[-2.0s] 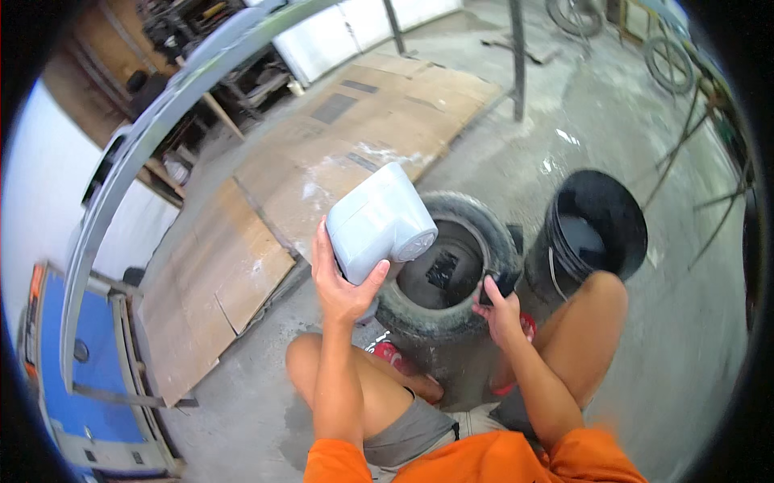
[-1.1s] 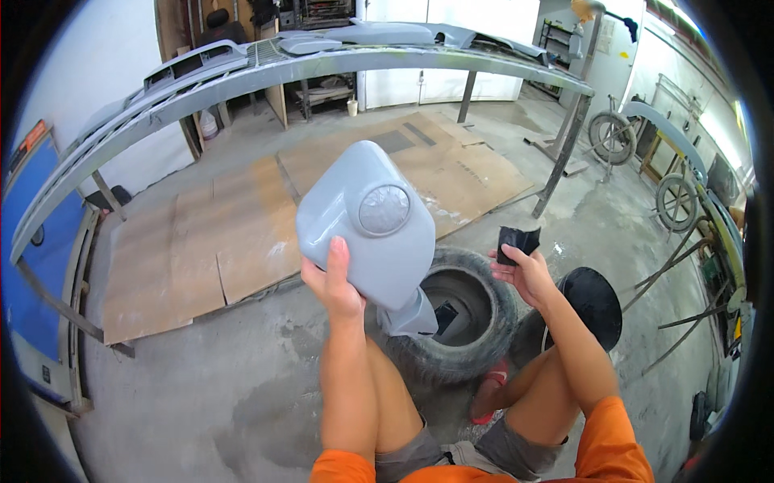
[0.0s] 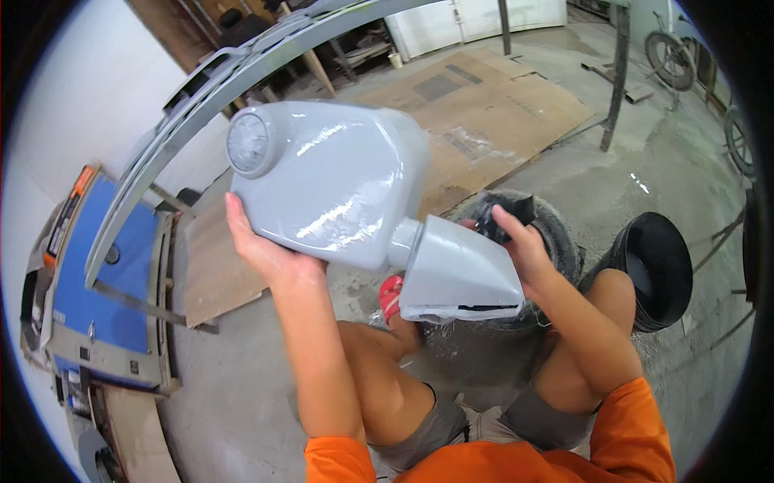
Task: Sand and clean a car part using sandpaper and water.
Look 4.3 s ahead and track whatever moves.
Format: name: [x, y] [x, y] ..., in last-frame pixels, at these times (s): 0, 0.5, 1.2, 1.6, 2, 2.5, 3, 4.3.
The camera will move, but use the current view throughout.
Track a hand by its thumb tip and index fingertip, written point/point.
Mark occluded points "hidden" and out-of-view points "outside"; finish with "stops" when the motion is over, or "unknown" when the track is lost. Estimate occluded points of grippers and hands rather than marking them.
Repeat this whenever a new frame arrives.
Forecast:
gray car side mirror: [369, 211] [438, 222] [453, 268] [460, 280] [467, 269] [472, 268] [477, 274] [438, 329]
black sandpaper sheet: [503, 217] [520, 224] hidden hidden hidden hidden hidden [508, 268]
left hand: [225, 193]/[255, 165] [353, 184]/[369, 190] [395, 233]/[397, 250] [403, 250]/[401, 269] [417, 236]/[386, 271] [416, 229]/[390, 236] [409, 237]/[400, 242] [377, 318]/[375, 331]
right hand: [493, 209]/[475, 225] [523, 224]/[503, 238] [523, 266]/[504, 276] [526, 270]/[509, 284] [539, 255]/[516, 267] [544, 253]/[523, 264] [542, 250]/[524, 261] [493, 279]/[512, 282]

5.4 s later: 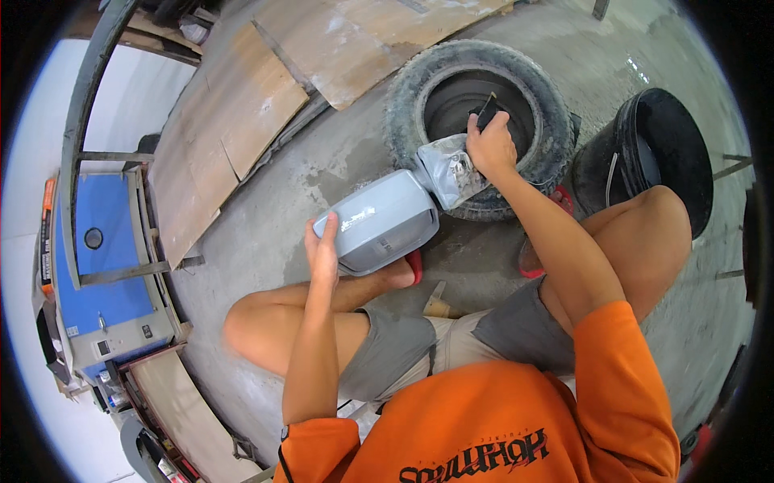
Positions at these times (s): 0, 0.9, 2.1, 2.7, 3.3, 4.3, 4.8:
gray car side mirror: [402, 210] [401, 206] [410, 201] [409, 201] [408, 200] [407, 203] [414, 199]
black sandpaper sheet: [487, 115] [404, 229] [400, 225] [399, 211] [399, 220] [386, 194] [387, 198]
left hand: [333, 213]/[327, 214] [341, 224]/[340, 231] [388, 261]/[358, 211] [388, 261]/[355, 208] [388, 264]/[357, 212] stops
right hand: [472, 118]/[495, 122] [416, 241]/[416, 201] [406, 236]/[420, 188] [406, 243]/[419, 191] [404, 249]/[424, 202] [389, 212]/[409, 186] [383, 213]/[403, 186]

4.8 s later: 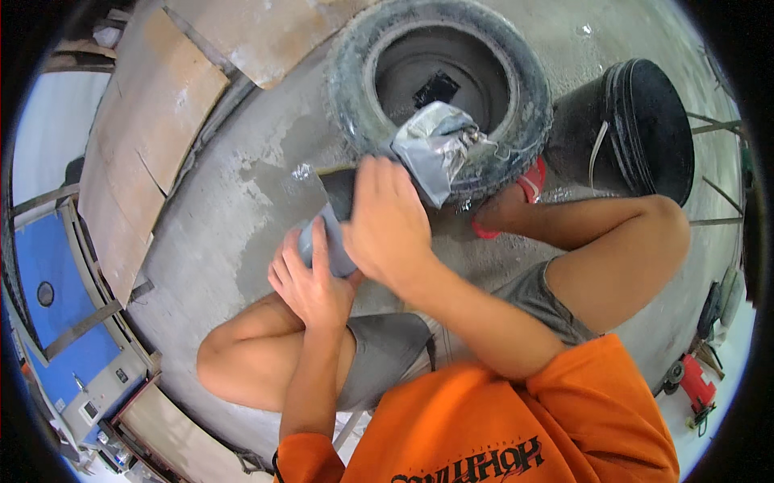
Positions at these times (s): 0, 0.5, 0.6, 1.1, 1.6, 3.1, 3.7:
gray car side mirror: [377, 187] [377, 185] [376, 186] [376, 200] [380, 197] [371, 206] [374, 228]
black sandpaper sheet: [346, 193] [349, 196] [346, 198] [410, 224] [334, 211] [307, 173] [303, 217]
left hand: [355, 262]/[318, 218] [350, 258]/[315, 219] [349, 258]/[316, 219] [347, 260]/[314, 222] [324, 252]/[296, 228] [284, 183]/[317, 185] [279, 269]/[307, 230]
right hand: [343, 212]/[364, 175] [363, 223]/[377, 166] [362, 224]/[376, 169] [404, 233]/[417, 201] [326, 221]/[317, 207] [388, 212]/[372, 226] [397, 203]/[391, 226]

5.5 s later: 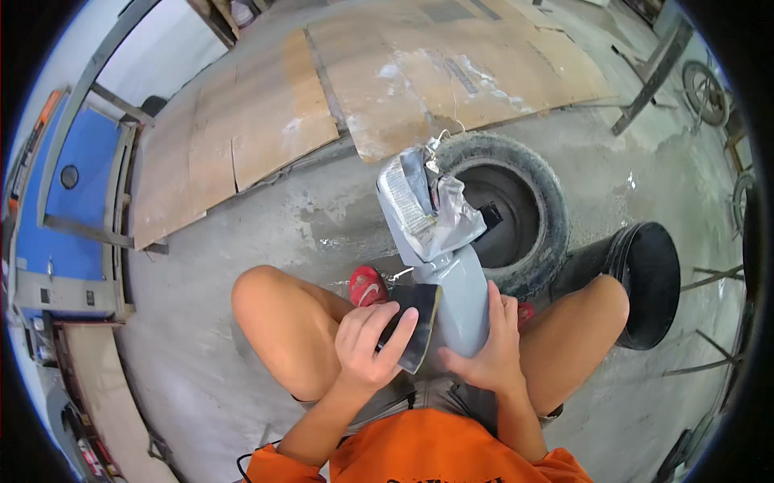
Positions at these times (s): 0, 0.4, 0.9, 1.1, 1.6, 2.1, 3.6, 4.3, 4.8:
gray car side mirror: [447, 263] [449, 264] [461, 263] [455, 260] [455, 258] [444, 263] [463, 273] stops
black sandpaper sheet: [411, 324] [432, 316] [443, 305] [440, 308] [450, 311] [441, 318] [374, 342] [423, 335] [429, 321]
left hand: [409, 334]/[411, 313] [428, 318]/[438, 279] [431, 314]/[449, 273] [420, 300]/[451, 276] [442, 306]/[429, 244] [437, 313]/[432, 243] [383, 323]/[375, 288] [425, 309]/[435, 277] [432, 305]/[431, 271]
right hand: [444, 352]/[494, 283] [445, 355]/[496, 287] [453, 354]/[506, 286] [452, 357]/[502, 286] [454, 356]/[501, 285] [450, 360]/[494, 287] [459, 356]/[509, 287] [463, 358]/[508, 286] [465, 359]/[510, 285]

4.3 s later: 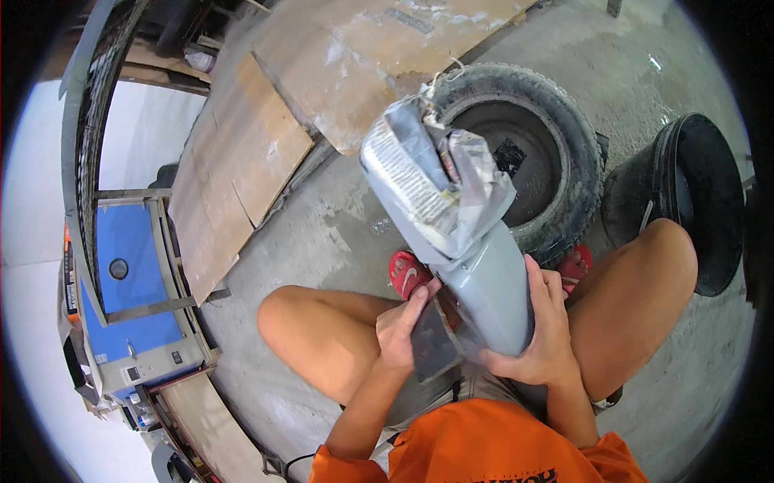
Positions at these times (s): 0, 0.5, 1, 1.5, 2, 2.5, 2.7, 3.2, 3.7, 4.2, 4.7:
gray car side mirror: [469, 248] [476, 249] [473, 243] [458, 242] [464, 247] [453, 241] [466, 245] [434, 258] [432, 244] [444, 250] [454, 240]
black sandpaper sheet: [433, 338] [441, 319] [530, 339] [538, 311] [503, 294] [482, 283] [501, 277] [468, 289] [470, 263] [509, 294] [463, 269]
left hand: [436, 305]/[427, 274] [445, 297]/[425, 266] [515, 341]/[517, 322] [513, 340]/[515, 316] [435, 306]/[432, 263] [418, 307]/[420, 264] [353, 216]/[387, 187] [313, 191]/[368, 155] [301, 232]/[333, 189] [300, 245]/[334, 201] [303, 262]/[338, 208]
right hand: [489, 352]/[527, 256] [493, 351]/[531, 254] [490, 343]/[537, 253] [512, 333]/[507, 279] [510, 315]/[520, 259] [490, 308]/[504, 263] [498, 303]/[511, 258] [471, 320]/[472, 255] [491, 286]/[464, 227] [483, 292]/[500, 266] [436, 262]/[468, 275]

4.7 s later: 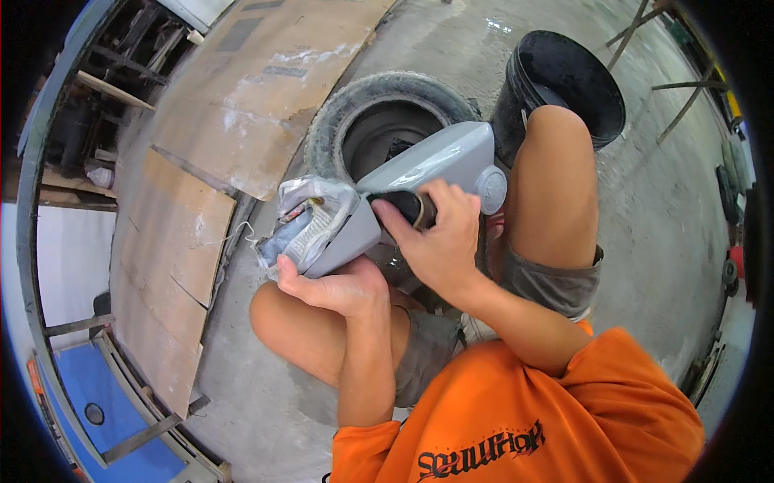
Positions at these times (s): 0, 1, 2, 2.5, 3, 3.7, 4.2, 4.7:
black sandpaper sheet: [405, 209] [416, 238] [460, 139] [418, 157] [426, 184] [433, 130] [434, 181] [441, 158]
left hand: [274, 261]/[286, 212] [278, 272]/[289, 217] [254, 222]/[268, 180] [258, 146]/[294, 111] [263, 127]/[306, 96] [262, 133]/[302, 101] [262, 148]/[301, 111] [261, 152]/[305, 99]
right hand: [382, 215]/[412, 211] [391, 225]/[416, 225] [441, 157]/[428, 129] [420, 157]/[398, 158] [430, 175]/[396, 175] [431, 142]/[407, 125] [420, 174]/[403, 164] [433, 156]/[412, 149]

